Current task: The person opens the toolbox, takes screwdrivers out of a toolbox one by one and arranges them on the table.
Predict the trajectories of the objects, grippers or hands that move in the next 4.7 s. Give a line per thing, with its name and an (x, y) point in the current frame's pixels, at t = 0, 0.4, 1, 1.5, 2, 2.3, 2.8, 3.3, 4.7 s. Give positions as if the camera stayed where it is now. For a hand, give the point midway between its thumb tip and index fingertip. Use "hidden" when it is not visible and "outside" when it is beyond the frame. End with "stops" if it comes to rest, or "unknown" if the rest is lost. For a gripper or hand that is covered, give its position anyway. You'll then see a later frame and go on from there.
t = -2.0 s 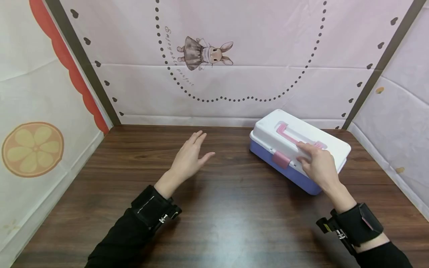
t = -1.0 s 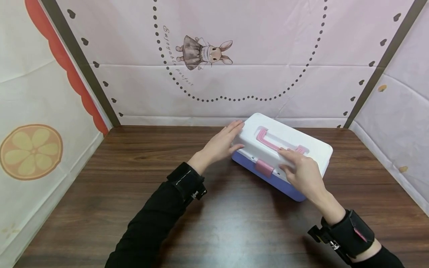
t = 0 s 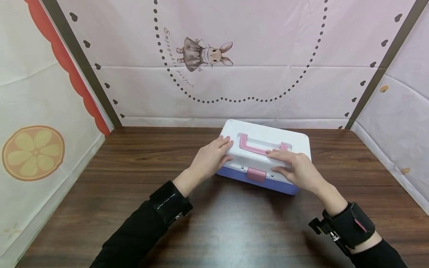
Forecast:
white and purple toolbox: (263, 157) (257, 155) (252, 157) (252, 157) (252, 160) (249, 162) (243, 164) (240, 165) (238, 165)
left hand: (224, 150) (223, 159) (223, 166) (210, 131) (209, 138) (209, 145) (209, 159) (211, 171) (243, 182)
right hand: (260, 163) (262, 160) (266, 156) (275, 161) (272, 160) (270, 154) (260, 142) (253, 139) (254, 157)

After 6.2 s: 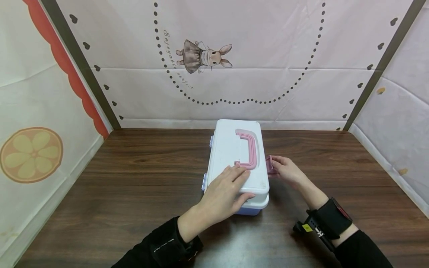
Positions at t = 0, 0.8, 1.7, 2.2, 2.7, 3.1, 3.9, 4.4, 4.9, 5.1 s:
white and purple toolbox: (238, 167) (236, 165) (232, 161) (231, 161) (230, 160) (229, 160) (227, 161) (214, 162) (209, 165) (209, 165)
left hand: (243, 183) (239, 178) (248, 183) (248, 175) (240, 172) (236, 169) (195, 157) (143, 170) (127, 187) (128, 191)
right hand: (260, 159) (257, 159) (248, 152) (244, 149) (245, 149) (256, 164) (252, 170) stops

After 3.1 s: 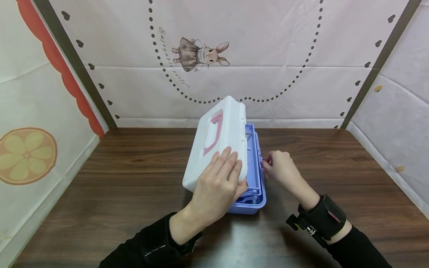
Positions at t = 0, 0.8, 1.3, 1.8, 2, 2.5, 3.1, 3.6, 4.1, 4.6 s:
white and purple toolbox: (227, 159) (225, 160) (212, 162) (207, 164) stops
left hand: (234, 170) (192, 157) (139, 171) (123, 188) (125, 192) (131, 191) (130, 154) (144, 151) (140, 153) (140, 153)
right hand: (253, 163) (250, 170) (250, 170) (250, 171) (250, 171) (250, 170) (250, 170) (250, 171) (248, 170) (220, 150)

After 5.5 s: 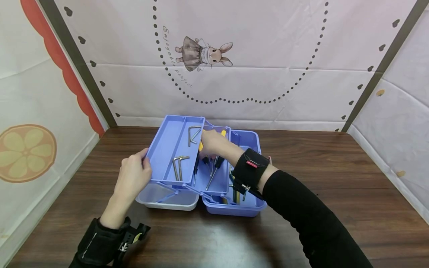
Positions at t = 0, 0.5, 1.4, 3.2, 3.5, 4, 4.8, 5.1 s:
yellow and black screwdriver: (204, 158) (209, 154) (217, 147) (335, 163) (336, 167) (335, 168) stops
right hand: (194, 154) (196, 153) (208, 148) (325, 166) (326, 171) (325, 172) (321, 161) (307, 150)

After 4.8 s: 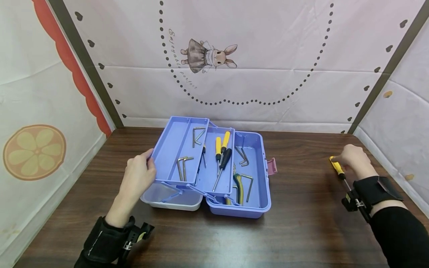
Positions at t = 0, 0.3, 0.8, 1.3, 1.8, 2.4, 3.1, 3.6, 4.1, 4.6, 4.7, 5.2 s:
yellow and black screwdriver: (219, 153) (219, 153) (219, 153) (219, 153) (219, 153) (218, 154) (211, 154) (210, 156) (216, 157) (209, 158) stops
right hand: (326, 163) (312, 152) (274, 143) (240, 140) (217, 141) (210, 148) (204, 150) (203, 153) (204, 153) (208, 149) (207, 150) (201, 153)

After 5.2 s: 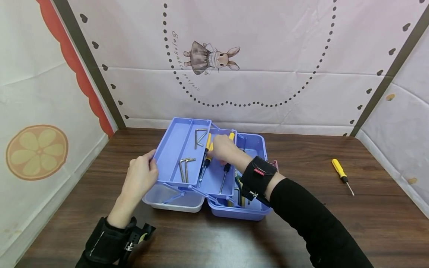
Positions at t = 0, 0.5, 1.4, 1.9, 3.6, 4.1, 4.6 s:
yellow and black screwdriver: (208, 159) (212, 161) (224, 148) (258, 134) (327, 169) stops
right hand: (203, 154) (204, 157) (214, 145) (248, 135) (317, 167) stops

